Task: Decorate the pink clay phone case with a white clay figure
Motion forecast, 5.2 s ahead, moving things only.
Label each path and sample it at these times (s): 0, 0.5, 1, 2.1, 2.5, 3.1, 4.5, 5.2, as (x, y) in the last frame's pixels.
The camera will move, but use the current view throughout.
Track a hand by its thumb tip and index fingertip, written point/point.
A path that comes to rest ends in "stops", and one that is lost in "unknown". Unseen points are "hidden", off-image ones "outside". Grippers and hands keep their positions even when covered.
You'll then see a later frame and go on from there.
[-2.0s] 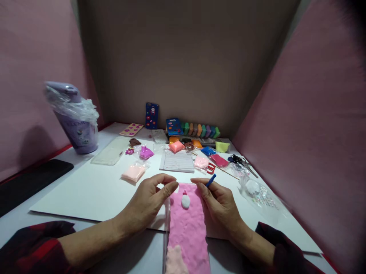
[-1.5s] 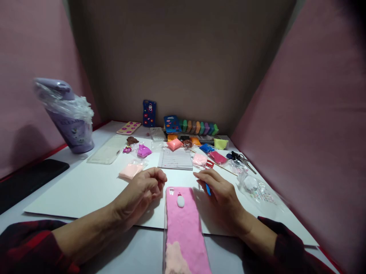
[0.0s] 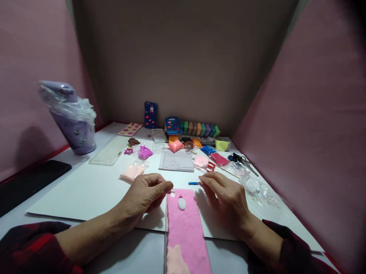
small reddish-pink clay piece: hidden hidden hidden (178, 195) hidden hidden (187, 195) (186, 192)
left hand: (175, 181)/(165, 193) (174, 180)/(172, 192) (171, 178)/(169, 194) (182, 185)/(173, 199) (194, 180)/(184, 193) (187, 189)/(177, 206) (185, 192)/(182, 205) (184, 189)/(183, 202)
right hand: (203, 183)/(200, 182) (203, 185)/(199, 183) (197, 177)/(191, 178) (181, 205)/(180, 192) (193, 191)/(188, 190) (190, 200)/(183, 193) (192, 200)/(187, 194) (195, 197)/(189, 195)

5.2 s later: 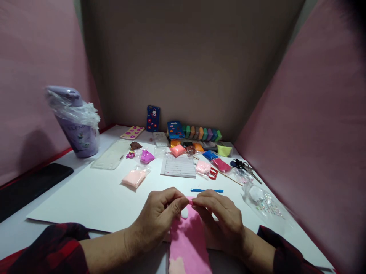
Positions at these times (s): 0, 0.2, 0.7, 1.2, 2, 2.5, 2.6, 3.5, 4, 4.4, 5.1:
left hand: (188, 198)/(186, 211) (190, 201)/(184, 216) (193, 211)/(187, 220) (192, 205)/(184, 221) (193, 206)/(187, 224) (190, 208)/(189, 220) (190, 208)/(189, 221) (190, 203)/(189, 217) (191, 206)/(193, 213) (186, 196)/(187, 204) (161, 168)/(167, 164)
right hand: (198, 206)/(192, 204) (197, 207)/(192, 205) (196, 213)/(190, 207) (197, 212)/(190, 207) (198, 212)/(190, 207) (198, 213)/(189, 208) (198, 213)/(190, 209) (197, 211)/(192, 202) (198, 212)/(189, 208) (203, 199)/(196, 193) (202, 171)/(199, 173)

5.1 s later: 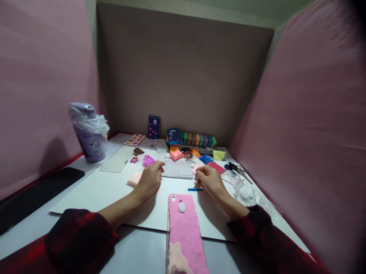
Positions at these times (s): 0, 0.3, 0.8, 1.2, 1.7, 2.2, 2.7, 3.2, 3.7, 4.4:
lined paper note: (178, 169) (177, 169) (180, 166) (181, 169) (183, 169) (183, 172) (184, 172) (183, 173) (183, 171) (177, 177)
left hand: (162, 170)/(167, 166) (162, 172)/(165, 168) (160, 168)/(165, 166) (170, 171)/(171, 169) (169, 168)/(169, 176) (170, 170)/(172, 175) (169, 171)/(172, 176) (168, 170)/(170, 177) (166, 171)/(168, 174) (159, 186)/(168, 186)
right hand: (198, 172)/(196, 175) (194, 173)/(193, 172) (194, 166)/(196, 165) (195, 165)/(196, 163) (197, 167)/(201, 166) (200, 166)/(196, 175) (201, 166)/(200, 169) (199, 169)/(201, 168) (199, 173)/(199, 171) (201, 182)/(193, 180)

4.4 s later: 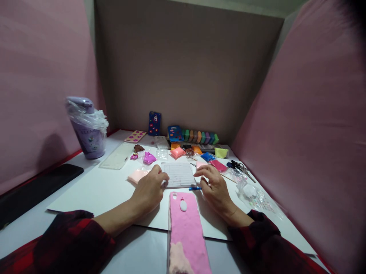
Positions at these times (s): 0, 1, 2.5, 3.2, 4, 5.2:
left hand: (160, 184)/(169, 184) (165, 184)/(170, 188) (166, 182)/(170, 185) (167, 183)/(170, 186) (168, 185)/(170, 187) (165, 175)/(175, 171)
right hand: (203, 180)/(194, 178) (205, 181)/(197, 186) stops

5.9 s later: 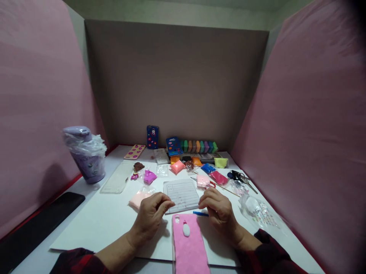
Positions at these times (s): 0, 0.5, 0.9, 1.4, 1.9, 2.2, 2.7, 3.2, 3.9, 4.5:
left hand: (171, 199)/(170, 208) (167, 196)/(171, 192) (170, 198)/(168, 206) (171, 198)/(169, 207) (170, 199)/(170, 201) (170, 199)/(171, 202) (172, 201)/(170, 202) (170, 198)/(171, 203) (171, 200)/(171, 206) (170, 200)/(173, 197)

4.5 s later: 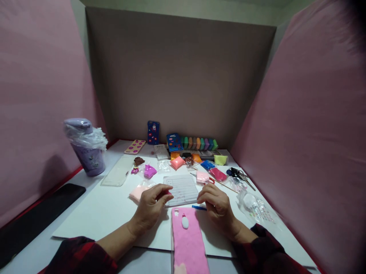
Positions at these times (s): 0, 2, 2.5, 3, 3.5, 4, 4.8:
small reddish-pink clay piece: (169, 193) hidden hidden hidden (177, 197) (179, 202) hidden
right hand: (205, 196)/(198, 206) (205, 196)/(199, 207) (206, 196)/(199, 207) (206, 197)/(199, 207) (205, 198)/(197, 206) (185, 204)/(181, 207) (185, 208)/(183, 213)

